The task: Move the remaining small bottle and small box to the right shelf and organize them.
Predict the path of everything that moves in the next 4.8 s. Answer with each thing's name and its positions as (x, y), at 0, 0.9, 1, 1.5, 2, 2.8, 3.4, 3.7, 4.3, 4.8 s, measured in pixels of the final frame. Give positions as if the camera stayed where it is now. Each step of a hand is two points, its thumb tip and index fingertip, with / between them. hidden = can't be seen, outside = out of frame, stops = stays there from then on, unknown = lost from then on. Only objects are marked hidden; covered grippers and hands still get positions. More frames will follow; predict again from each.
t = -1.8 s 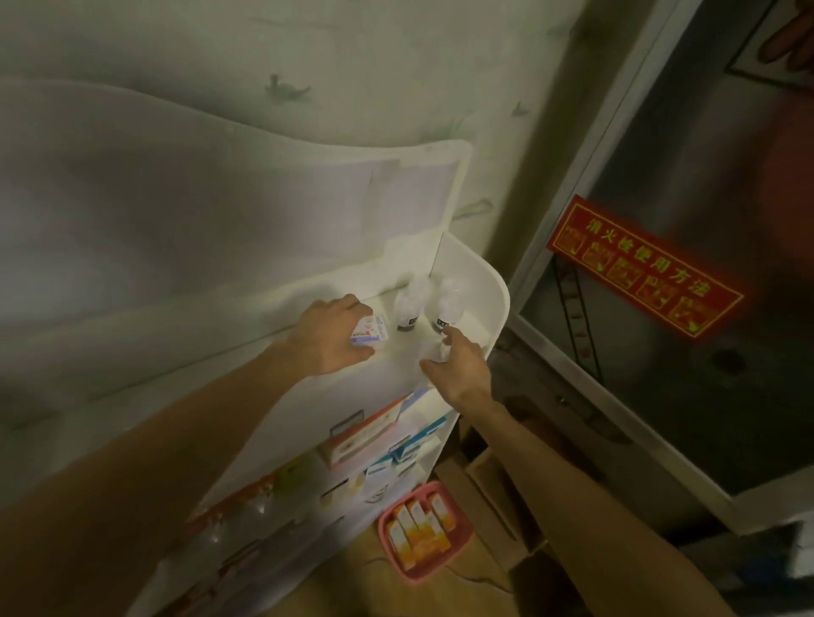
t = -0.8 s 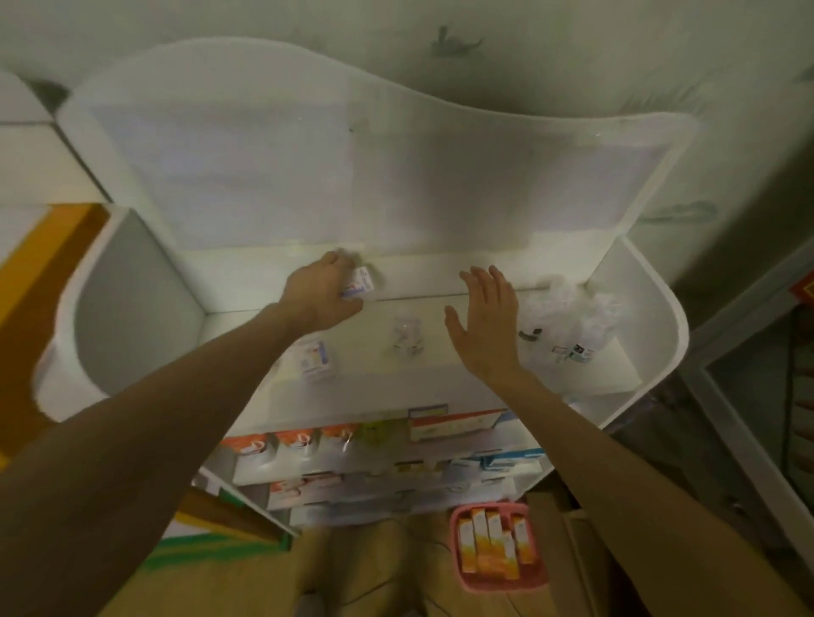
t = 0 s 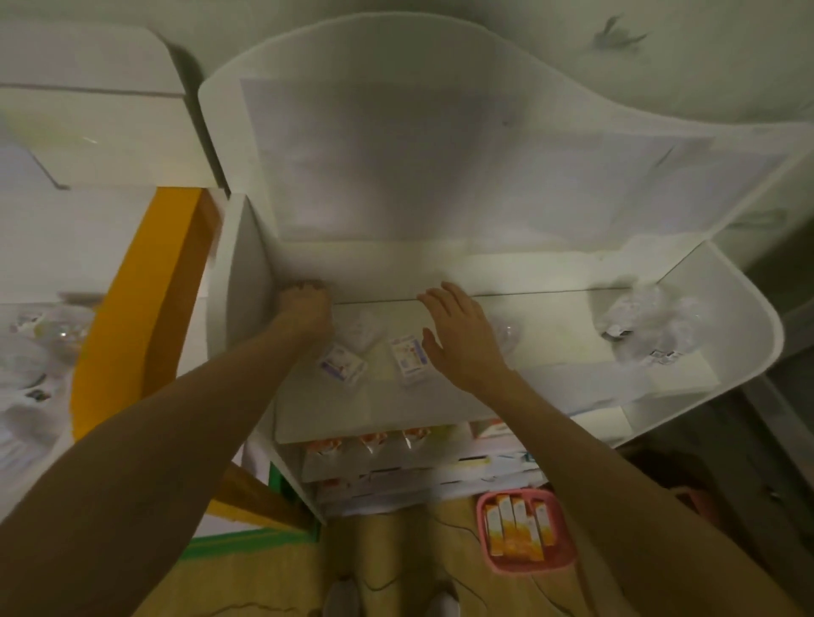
small clear box with white and blue label: (360, 303) (311, 320) stops
small clear plastic bottle: hidden outside outside outside outside outside outside outside (145, 321) (388, 361)
small clear plastic bottle: hidden hidden hidden hidden hidden outside outside outside (315, 412) (532, 457)
left hand: (327, 320)/(318, 294) (271, 303)/(266, 278) (168, 293)/(171, 272) outside outside outside outside outside (67, 325)/(99, 260) (411, 419)/(375, 333)
right hand: (428, 332)/(425, 297) (349, 360)/(353, 308) (311, 357)/(314, 303) outside outside outside outside outside (277, 424)/(352, 367) (540, 469)/(583, 433)

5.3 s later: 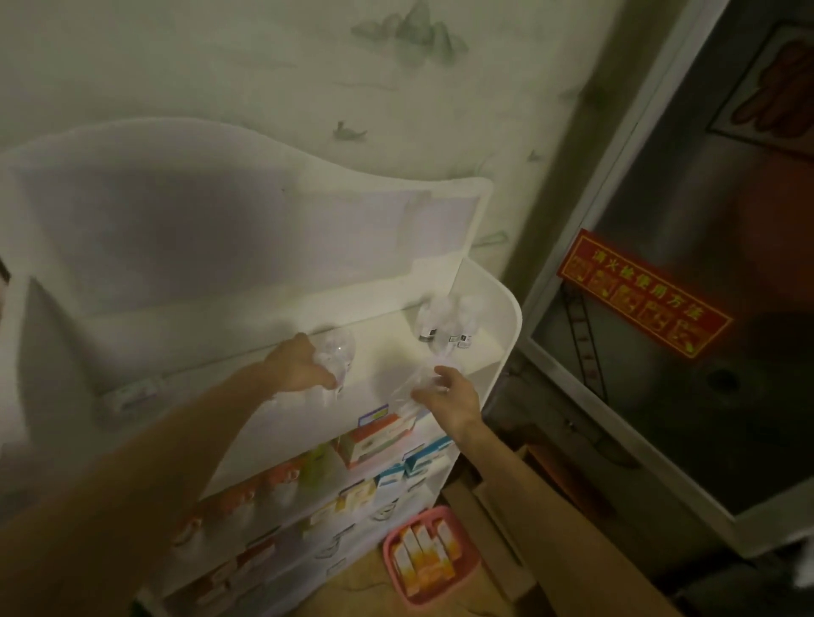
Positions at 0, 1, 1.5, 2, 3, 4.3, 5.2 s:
small clear plastic bottle: (331, 363) (357, 345) stops
small clear plastic bottle: (417, 392) (421, 334) stops
left hand: (339, 388)/(321, 362) (375, 365)/(359, 318) (331, 328)/(303, 298) (132, 300)/(120, 273) outside outside outside
right hand: (414, 389)/(434, 368) (428, 354)/(428, 324) (392, 317)/(398, 290) (207, 296)/(216, 262) outside outside outside

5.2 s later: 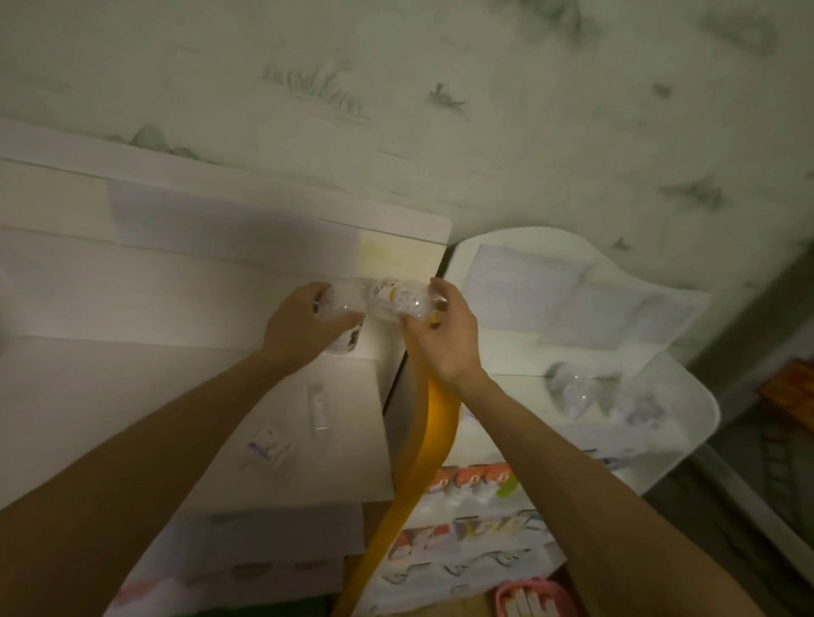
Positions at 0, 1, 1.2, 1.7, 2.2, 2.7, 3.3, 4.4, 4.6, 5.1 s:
small clear bottle with black-marked label: (341, 314) (638, 446) (611, 443) (562, 405) (550, 389) stops
small clear bottle with yellow-marked label: (402, 300) (694, 501) (689, 500) (627, 436) (600, 416) stops
left hand: (362, 314)/(338, 293) (682, 466)/(634, 426) (648, 458)/(610, 422) (586, 411)/(564, 389) (569, 394)/(549, 378) (569, 381)/(548, 356) (597, 415)/(584, 384) (272, 511)/(241, 428) (207, 532)/(174, 444) (222, 506)/(189, 436)
right hand: (401, 312)/(434, 280) (716, 494)/(725, 466) (706, 499)/(713, 474) (632, 435)/(637, 415) (602, 417)/(606, 396) (622, 411)/(632, 394) (644, 463)/(647, 435) (412, 518)/(403, 478) (349, 529)/(350, 486) (311, 493)/(322, 449)

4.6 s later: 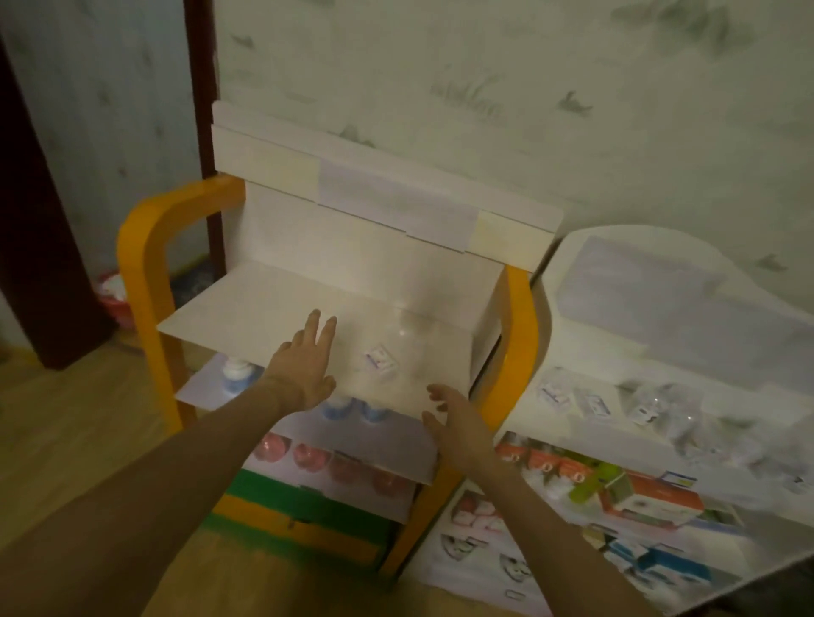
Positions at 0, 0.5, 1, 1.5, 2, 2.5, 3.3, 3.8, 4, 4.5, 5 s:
small clear box with white and blue label: (379, 361) (379, 361) (379, 362) (374, 351) (390, 382) (502, 448) (599, 478) (590, 436) (575, 420) (566, 407) (562, 410)
small clear box with white and blue label: (418, 352) (418, 352) (418, 357) (425, 355) (435, 407) (578, 489) (672, 523) (627, 471) (604, 453) (586, 438) (586, 436)
left hand: (336, 376)/(330, 314) (344, 376)/(334, 327) (389, 379)/(373, 338) (378, 366)/(368, 327) (389, 402)/(388, 352) (504, 480)/(506, 442) (611, 511)/(602, 444) (608, 459)/(586, 410) (595, 440)/(573, 393) (594, 423)/(557, 375) (573, 387)/(552, 364)
right hand: (424, 409)/(431, 385) (402, 388)/(416, 363) (406, 355)/(424, 338) (425, 351)/(436, 342) (432, 402)/(440, 394) (580, 491)/(601, 475) (694, 533)/(715, 522) (654, 473)/(652, 460) (627, 448)/(624, 439) (614, 419)/(618, 410) (616, 418)/(625, 413)

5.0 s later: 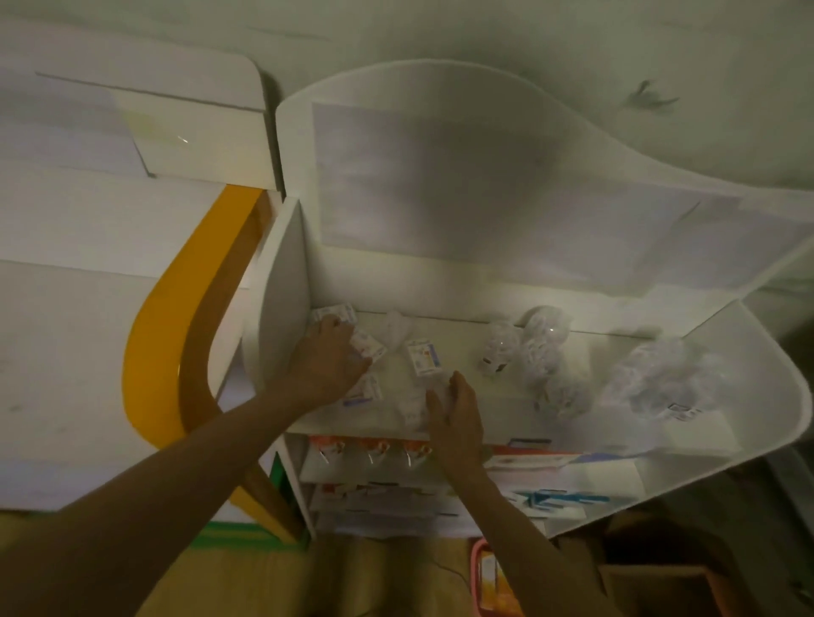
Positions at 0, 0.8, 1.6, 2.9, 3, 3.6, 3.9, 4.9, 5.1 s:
small clear box with white and blue label: (361, 391) (359, 386) (357, 386) (349, 386) (349, 386) (351, 386) (349, 385) (345, 387) (352, 391)
small clear box with white and blue label: (416, 407) (417, 407) (415, 393) (405, 394) (405, 396) (415, 402) (408, 390) (393, 397) (395, 396)
left hand: (372, 356)/(352, 323) (362, 384)/(336, 350) (339, 374)/(354, 369) (351, 381)/(352, 366) (353, 380)/(352, 365) (355, 379)/(351, 363) (355, 380)/(350, 363) (349, 382)/(348, 365) (342, 367)/(339, 349)
right hand: (432, 390)/(457, 372) (399, 420)/(435, 389) (451, 398)/(429, 398) (378, 409)/(425, 380) (381, 412)/(425, 380) (387, 416)/(427, 382) (390, 424)/(405, 397) (401, 422)/(399, 389) (404, 408)/(412, 377)

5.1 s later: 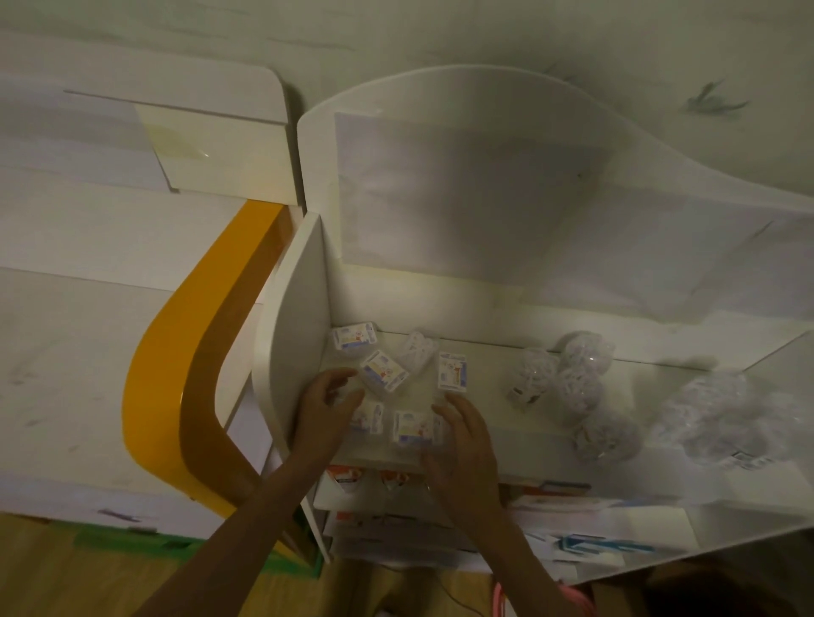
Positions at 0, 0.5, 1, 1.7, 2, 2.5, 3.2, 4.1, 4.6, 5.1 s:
small clear box with white and blue label: (416, 429) (417, 428) (417, 428) (417, 428) (409, 429) (401, 429) (386, 434) stops
small clear box with white and blue label: (383, 371) (393, 373) (384, 376) (383, 376) (379, 379) (370, 388) (355, 386) hidden hidden hidden
small clear box with white and blue label: (452, 373) (452, 372) (450, 375) (438, 387) (426, 390) (404, 391) (393, 395) stops
left hand: (360, 393)/(357, 374) (395, 381)/(394, 361) (379, 376)/(378, 361) (380, 398)/(379, 365) (381, 401)/(377, 373) (370, 403)/(372, 372) (359, 410)/(365, 380) (368, 375)/(365, 353) (370, 363)/(360, 336) (371, 364)/(362, 337)
right hand: (425, 443)/(435, 407) (438, 379)/(490, 349) (445, 375)/(472, 348) (440, 396)/(457, 369) (425, 415)/(430, 388) (415, 415)/(412, 393) (402, 416)/(400, 395) (407, 403)/(406, 379) (405, 370)/(417, 340) (448, 327)/(431, 343)

